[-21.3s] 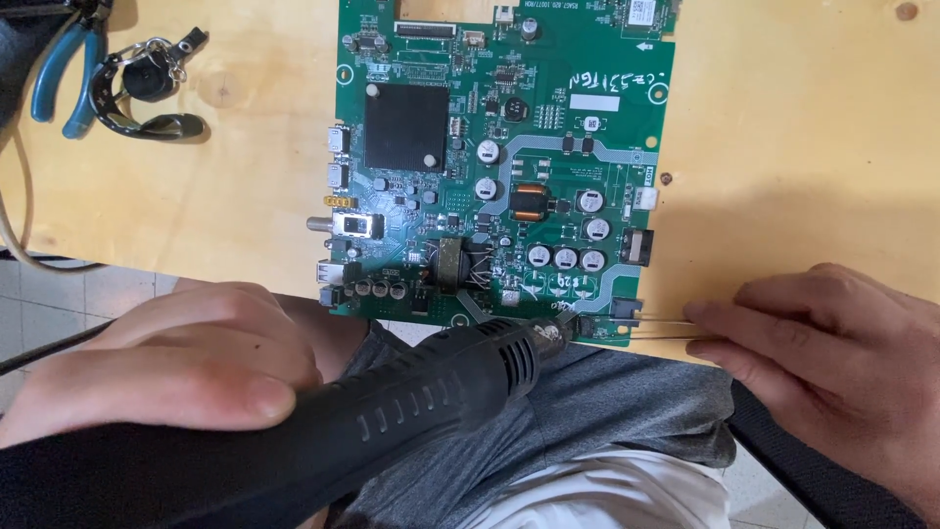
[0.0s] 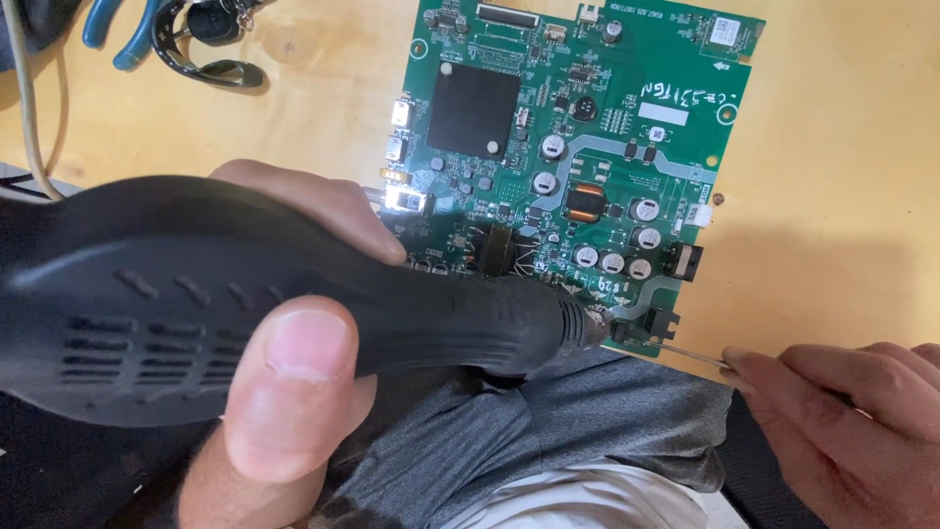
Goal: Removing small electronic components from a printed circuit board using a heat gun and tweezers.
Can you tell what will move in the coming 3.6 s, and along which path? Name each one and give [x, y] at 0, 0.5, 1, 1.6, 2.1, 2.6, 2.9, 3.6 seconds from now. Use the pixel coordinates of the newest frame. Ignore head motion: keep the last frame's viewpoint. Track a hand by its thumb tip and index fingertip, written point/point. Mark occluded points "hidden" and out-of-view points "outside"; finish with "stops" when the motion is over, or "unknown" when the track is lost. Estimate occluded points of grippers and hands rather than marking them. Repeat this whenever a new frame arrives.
metal tweezers: [723, 363] [731, 356] [723, 296] [723, 336] [721, 356] [723, 361] [729, 364] [903, 284]
right hand: [750, 388]/[741, 354] [762, 364]/[753, 354] [737, 306]/[735, 306] [736, 352]/[747, 337] [744, 375]/[740, 369] [750, 377]/[741, 377] [751, 378]/[750, 376] [930, 334]/[932, 300]

